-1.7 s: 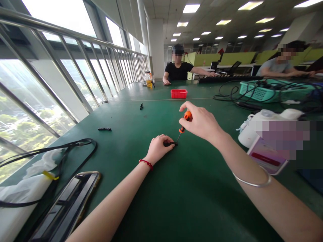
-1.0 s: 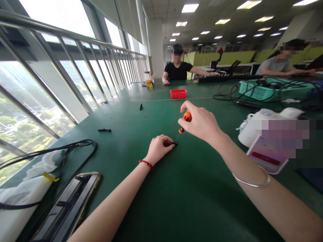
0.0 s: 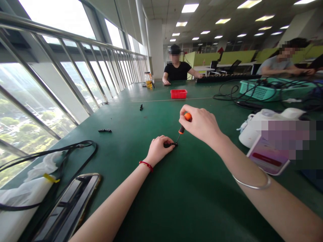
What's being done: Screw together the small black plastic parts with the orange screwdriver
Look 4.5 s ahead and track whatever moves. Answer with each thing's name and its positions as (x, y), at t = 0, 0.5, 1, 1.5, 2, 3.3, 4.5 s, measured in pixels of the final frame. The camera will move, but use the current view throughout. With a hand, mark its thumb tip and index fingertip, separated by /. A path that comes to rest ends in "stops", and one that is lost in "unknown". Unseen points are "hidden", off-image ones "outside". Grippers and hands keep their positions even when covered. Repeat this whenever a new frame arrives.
right hand: (181, 117)/(183, 118) (179, 118)/(183, 119) (180, 118)/(183, 121) (180, 119)/(183, 120) (179, 119)/(182, 120) (178, 117)/(184, 122) (174, 119)/(178, 125)

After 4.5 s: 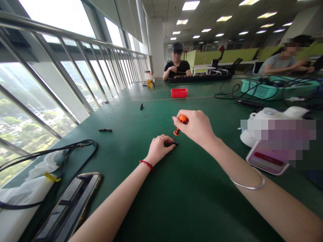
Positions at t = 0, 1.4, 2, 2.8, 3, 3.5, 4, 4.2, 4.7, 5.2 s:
orange and black screwdriver: (179, 127) (178, 128) (177, 124) (177, 126) (179, 126) (187, 130) (193, 135) (184, 140) (184, 142) (184, 143)
left hand: (174, 146)/(172, 146) (174, 145)/(172, 145) (174, 145)/(172, 145) (174, 146)/(173, 145) (174, 146)/(173, 145) (174, 146)/(173, 145) (173, 146)/(172, 141) (173, 146)/(175, 145) (180, 147)/(181, 145) (179, 147)/(181, 146)
right hand: (174, 118)/(179, 124) (170, 123)/(174, 118) (170, 126)/(174, 114) (170, 124)/(173, 121) (172, 122)/(177, 124) (184, 121)/(187, 128) (193, 139)/(188, 137) (186, 145)/(182, 142) (183, 147)/(181, 144) (183, 148)/(181, 146)

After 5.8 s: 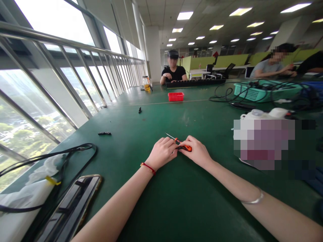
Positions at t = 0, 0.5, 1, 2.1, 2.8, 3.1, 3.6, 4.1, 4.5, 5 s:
orange and black screwdriver: (181, 144) (182, 143) (182, 143) (189, 138) (195, 140) (194, 141) (195, 139) (194, 140) (193, 140) (200, 137)
left hand: (177, 149)/(179, 148) (176, 148)/(179, 147) (176, 148)/(178, 149) (173, 149)/(174, 149) (173, 148)/(173, 149) stops
right hand: (180, 149)/(179, 147) (180, 148)/(178, 146) (180, 149)/(180, 148) (187, 142)/(187, 138) (192, 137)/(195, 141) (193, 137)/(195, 140) (194, 135)/(196, 139) (192, 136)/(193, 136) (190, 135)/(192, 133) (194, 133)/(191, 137)

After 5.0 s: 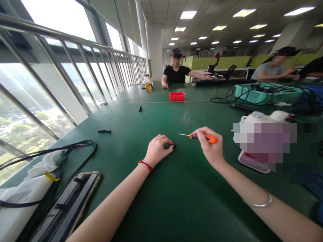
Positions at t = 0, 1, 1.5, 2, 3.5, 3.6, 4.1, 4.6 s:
orange and black screwdriver: (200, 137) (188, 147) (190, 155) (190, 146) (189, 148) stops
small black plastic part: (171, 145) (173, 145) (174, 145) (173, 147) (103, 156) (103, 157) (104, 155) (105, 154)
left hand: (171, 146)/(172, 146) (169, 147)/(169, 143) (182, 161)/(182, 158) (176, 155)/(176, 155) (102, 158)/(102, 157) (103, 158)/(102, 157) (103, 157)/(102, 156) (106, 157)/(105, 155)
right hand: (195, 133)/(192, 137) (185, 152)/(183, 151) (187, 160)/(184, 158) (187, 157)/(186, 152) (188, 155)/(186, 156) stops

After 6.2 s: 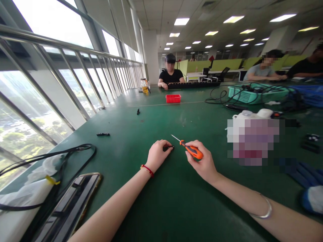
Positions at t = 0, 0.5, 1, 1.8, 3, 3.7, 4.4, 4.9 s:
orange and black screwdriver: (189, 149) (188, 162) (188, 156) (187, 155) (191, 158) (190, 153) (190, 156) (189, 151)
right hand: (188, 154)/(186, 147) (184, 166)/(187, 161) (185, 159)/(186, 156) (185, 158)/(186, 155) (187, 158)/(189, 149) (188, 157)/(192, 144) (187, 156)/(188, 149) (188, 156)/(191, 145)

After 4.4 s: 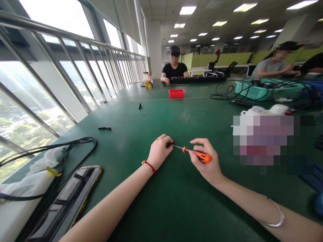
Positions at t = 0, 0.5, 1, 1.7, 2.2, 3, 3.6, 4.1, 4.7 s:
right hand: (190, 153)/(192, 145) (191, 152)/(195, 141) (189, 153)/(196, 139) (191, 153)/(190, 157) (193, 150)/(193, 153) (191, 148)/(195, 143) (191, 150)/(195, 143) (190, 150)/(196, 138) (189, 149)/(191, 144)

